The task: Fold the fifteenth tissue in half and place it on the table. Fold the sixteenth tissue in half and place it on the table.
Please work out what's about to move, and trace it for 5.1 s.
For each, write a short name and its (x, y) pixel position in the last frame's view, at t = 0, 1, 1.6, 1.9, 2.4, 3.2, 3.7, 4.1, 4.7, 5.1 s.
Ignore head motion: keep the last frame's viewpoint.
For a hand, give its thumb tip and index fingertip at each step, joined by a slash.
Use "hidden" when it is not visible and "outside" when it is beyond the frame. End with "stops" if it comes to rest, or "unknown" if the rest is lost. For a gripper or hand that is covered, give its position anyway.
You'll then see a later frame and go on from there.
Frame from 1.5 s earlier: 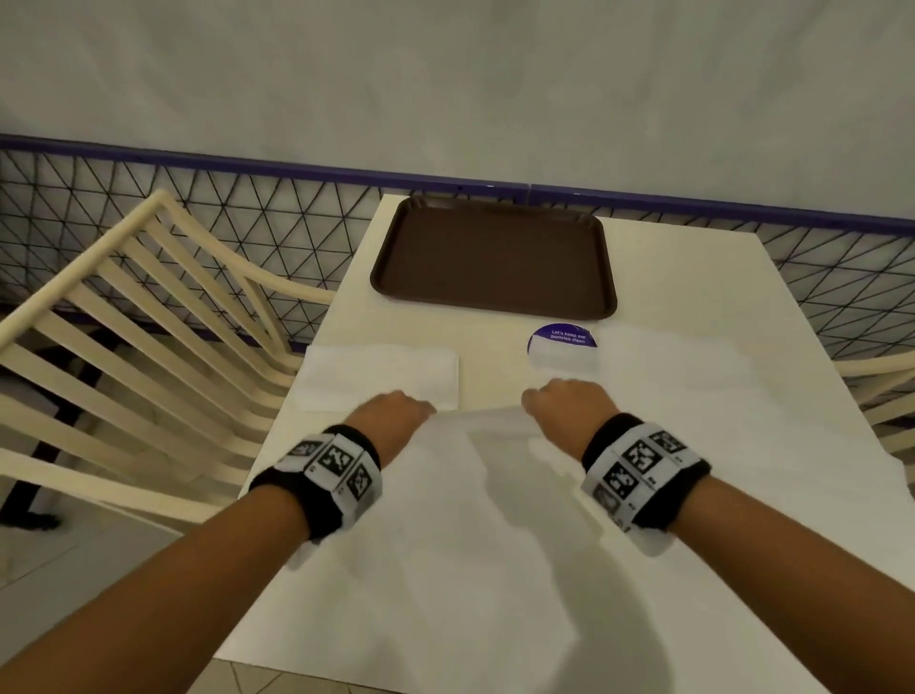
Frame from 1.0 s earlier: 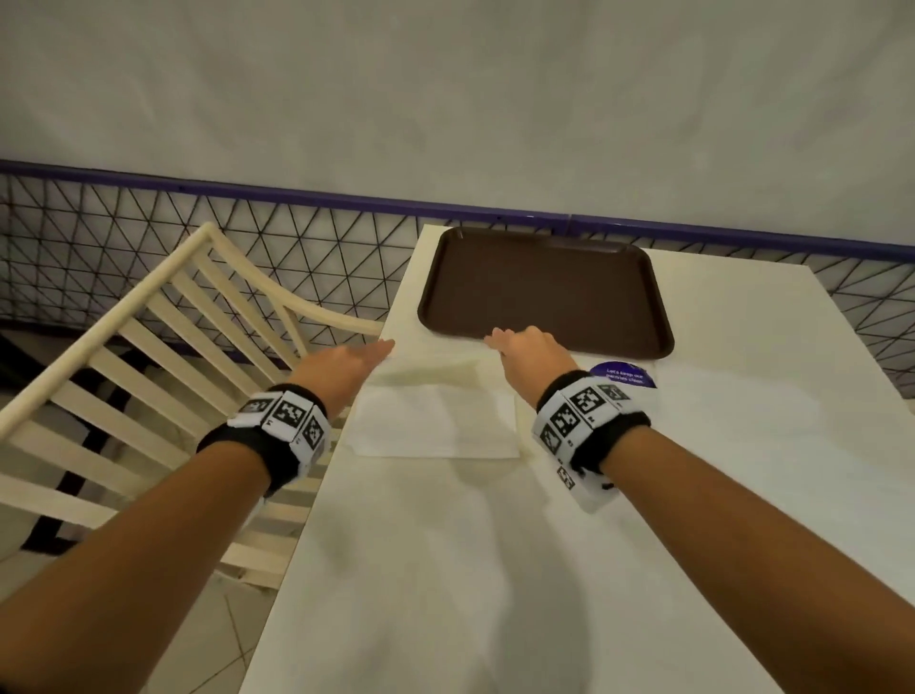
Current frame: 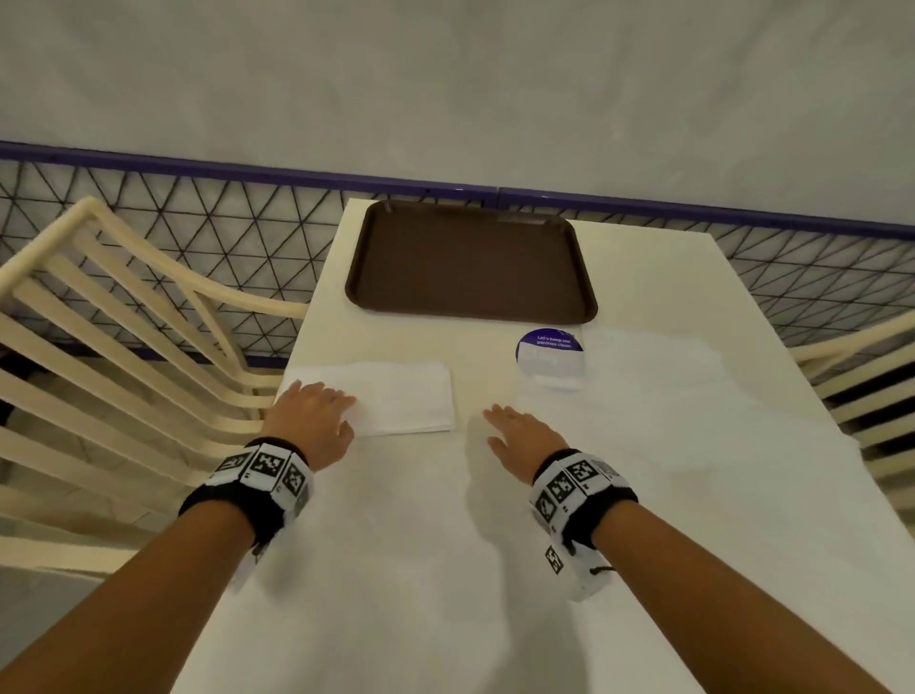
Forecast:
white paper tissue: (600, 389) (617, 414) (535, 515) (541, 491) (533, 479) (530, 476) (539, 479) stops
left hand: (351, 413)/(358, 383) (548, 464)/(557, 454) (490, 509)/(476, 505) (482, 484)/(462, 503) (472, 474)/(464, 491) (470, 471)/(443, 439) (533, 493)/(507, 463) (533, 495)/(508, 461) (575, 531)/(575, 483) (492, 562)/(478, 544)
right hand: (492, 432)/(482, 402) (649, 457)/(650, 447) (617, 538)/(618, 557) (607, 501)/(614, 500) (589, 476)/(606, 488) (583, 472)/(626, 479) (585, 464)/(609, 476) (538, 535)/(532, 489) (620, 545)/(602, 502) (618, 521)/(618, 518)

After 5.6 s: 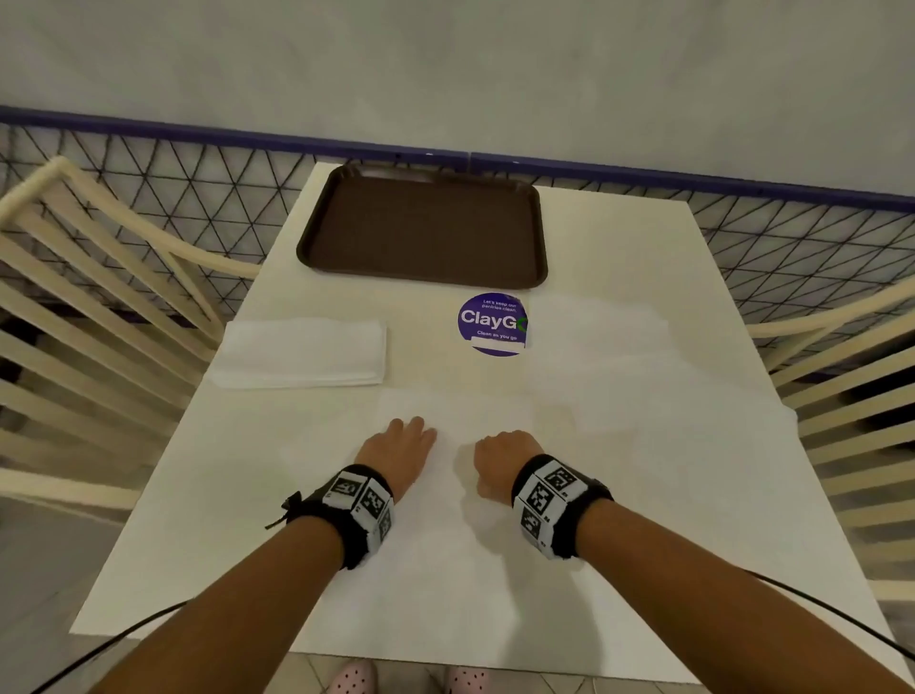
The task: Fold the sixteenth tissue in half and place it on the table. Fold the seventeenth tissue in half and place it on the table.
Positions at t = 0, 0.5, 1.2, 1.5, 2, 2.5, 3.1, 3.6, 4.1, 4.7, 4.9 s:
white paper tissue: (455, 428) (445, 377) (298, 331) (299, 352) stops
white paper tissue: hidden hidden hidden hidden (388, 448) (438, 462) (446, 438) (442, 432) (445, 430) (445, 430) (453, 430)
left hand: (410, 459)/(426, 427) (389, 378)/(407, 368) (224, 364)/(255, 336) (210, 432)/(242, 397) (318, 514)/(331, 493) (386, 494)/(421, 460) (395, 437)/(373, 455) (399, 427)/(371, 445) (394, 412)/(365, 436) (387, 396)/(357, 402) (420, 421)/(407, 394)
right hand: (487, 468)/(492, 464) (499, 362)/(493, 364) (352, 332)/(325, 304) (353, 378)/(330, 351) (418, 451)/(402, 427) (455, 550)/(474, 455) (502, 445)/(508, 448) (495, 430)/(514, 442) stops

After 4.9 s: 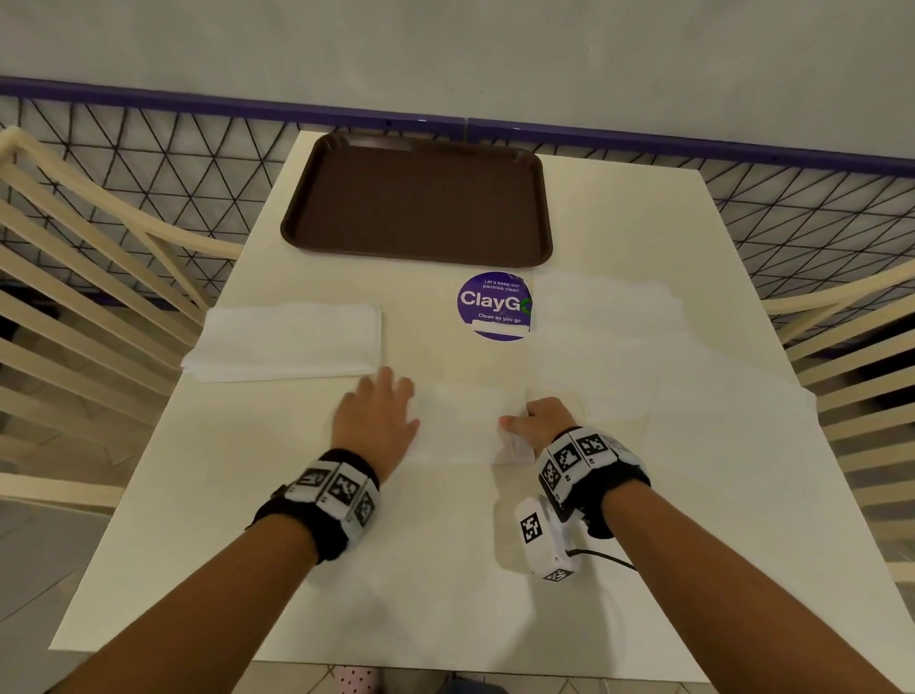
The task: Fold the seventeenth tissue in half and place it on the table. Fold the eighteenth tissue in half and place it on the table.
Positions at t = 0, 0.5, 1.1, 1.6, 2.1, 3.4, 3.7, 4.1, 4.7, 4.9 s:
white paper tissue: (455, 424) (445, 425) (445, 425) (445, 425) (445, 425) (277, 267) (283, 341) stops
white paper tissue: (735, 426) (735, 426) (735, 426) (735, 426) (735, 426) (735, 426) (735, 426) (735, 426) (735, 448) (696, 443)
left hand: (418, 414)/(404, 385) (448, 444)/(447, 410) (448, 447)/(447, 413) (396, 527)/(393, 481) (391, 449)/(397, 415) (177, 317)/(202, 281) (210, 370)/(237, 331) (237, 378)/(241, 336) (434, 415)/(428, 421) (459, 440)/(458, 439)
right hand: (503, 421)/(522, 431) (502, 415)/(523, 387) (492, 474)/(501, 443) (488, 467)/(505, 461) (480, 463)/(477, 469) (368, 281)/(337, 243) (353, 362)/(327, 323) (356, 369)/(344, 336) (664, 469)/(691, 453) (670, 476)/(662, 462)

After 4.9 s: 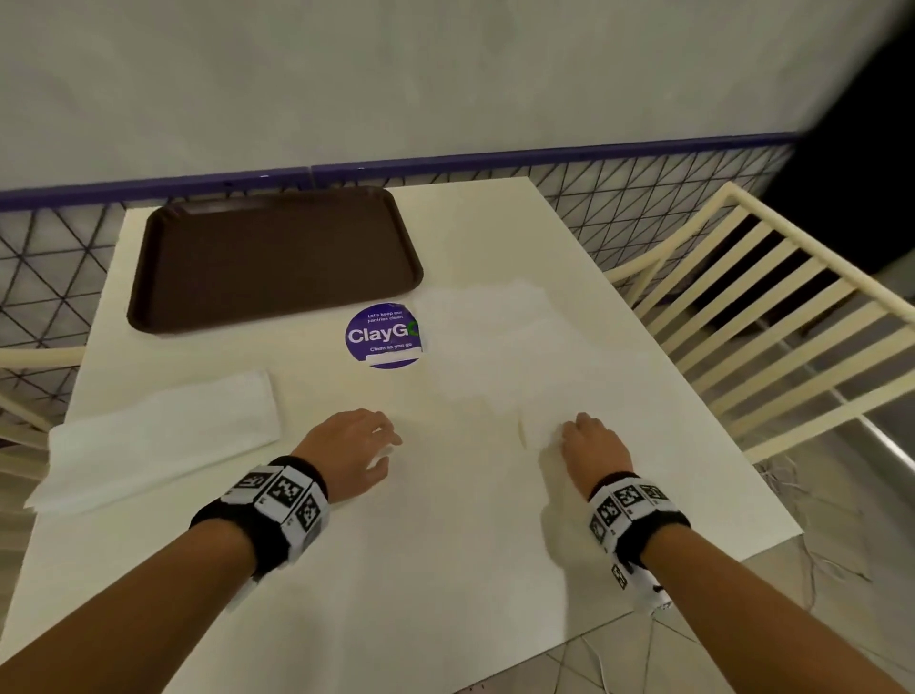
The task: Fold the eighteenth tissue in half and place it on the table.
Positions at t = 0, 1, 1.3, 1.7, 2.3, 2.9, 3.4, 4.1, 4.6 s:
white paper tissue: (589, 405) (368, 508) (367, 480) (369, 479) stops
left hand: (381, 475)/(381, 474) (294, 545)/(281, 551) (301, 503)/(291, 508) (312, 482)/(285, 511) (299, 473)/(275, 497) (351, 494)/(334, 464) (366, 504)/(336, 456) (406, 542)/(406, 487) (282, 603)/(274, 571)
right hand: (574, 440)/(566, 430) (429, 531)/(410, 504) (425, 486)/(431, 477) (422, 474)/(433, 467) (430, 469)/(441, 469) (428, 471)/(440, 473) (374, 529)/(369, 476) (443, 539)/(441, 489) (431, 526)/(444, 508)

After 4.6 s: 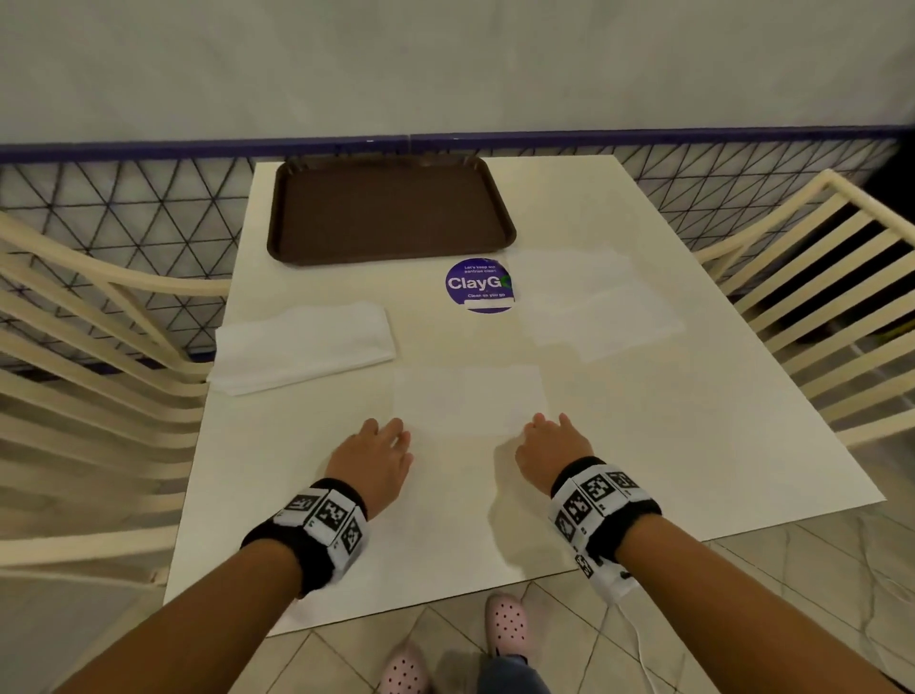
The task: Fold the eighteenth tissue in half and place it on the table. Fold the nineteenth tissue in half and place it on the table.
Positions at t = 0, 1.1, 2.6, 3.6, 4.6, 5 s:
white paper tissue: (470, 401) (471, 382) (304, 343) (296, 347) stops
left hand: (394, 489)/(387, 463) (439, 422)/(449, 394) (221, 442)/(249, 393) (436, 370)/(434, 388) (570, 329)/(575, 297) (584, 317)/(582, 319)
right hand: (525, 441)/(532, 433) (491, 400)/(485, 394) (347, 353)/(328, 322) (594, 358)/(599, 346) (598, 330)/(592, 334) (607, 331)/(596, 325)

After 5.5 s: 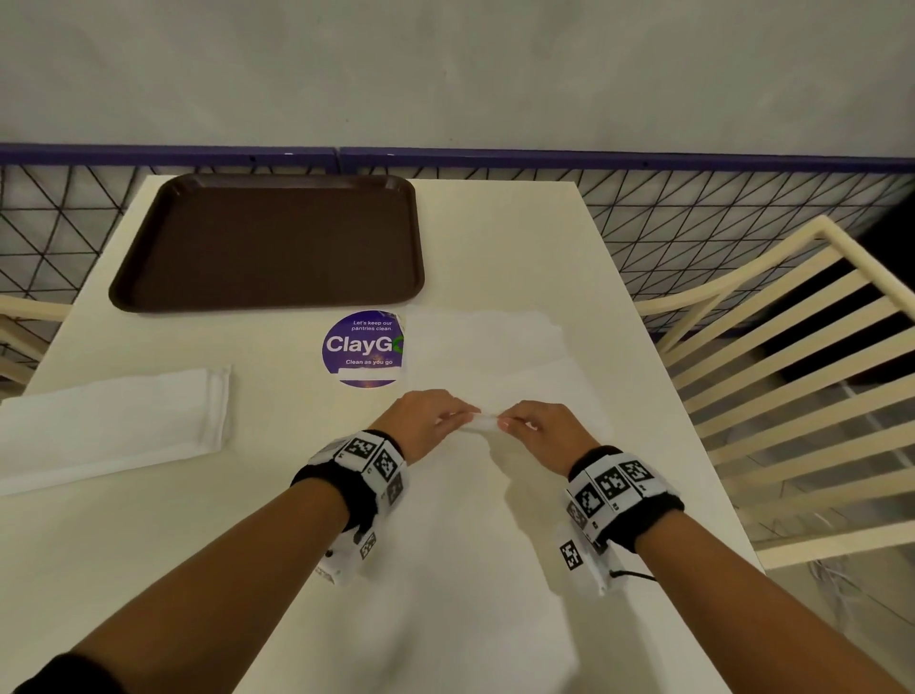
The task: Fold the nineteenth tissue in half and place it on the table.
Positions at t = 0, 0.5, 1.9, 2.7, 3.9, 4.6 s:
white paper tissue: (500, 398) (490, 395) (504, 449) (497, 440) (283, 377) (234, 563)
left hand: (468, 412)/(478, 404) (468, 398)/(476, 407) (458, 474)/(473, 436) (460, 476)/(474, 440) (212, 425)/(247, 397) (143, 588)/(90, 626)
right hand: (502, 418)/(496, 422) (508, 407)/(499, 389) (568, 453)/(586, 442) (580, 417)/(579, 415) (323, 426)/(309, 370) (294, 563)/(320, 572)

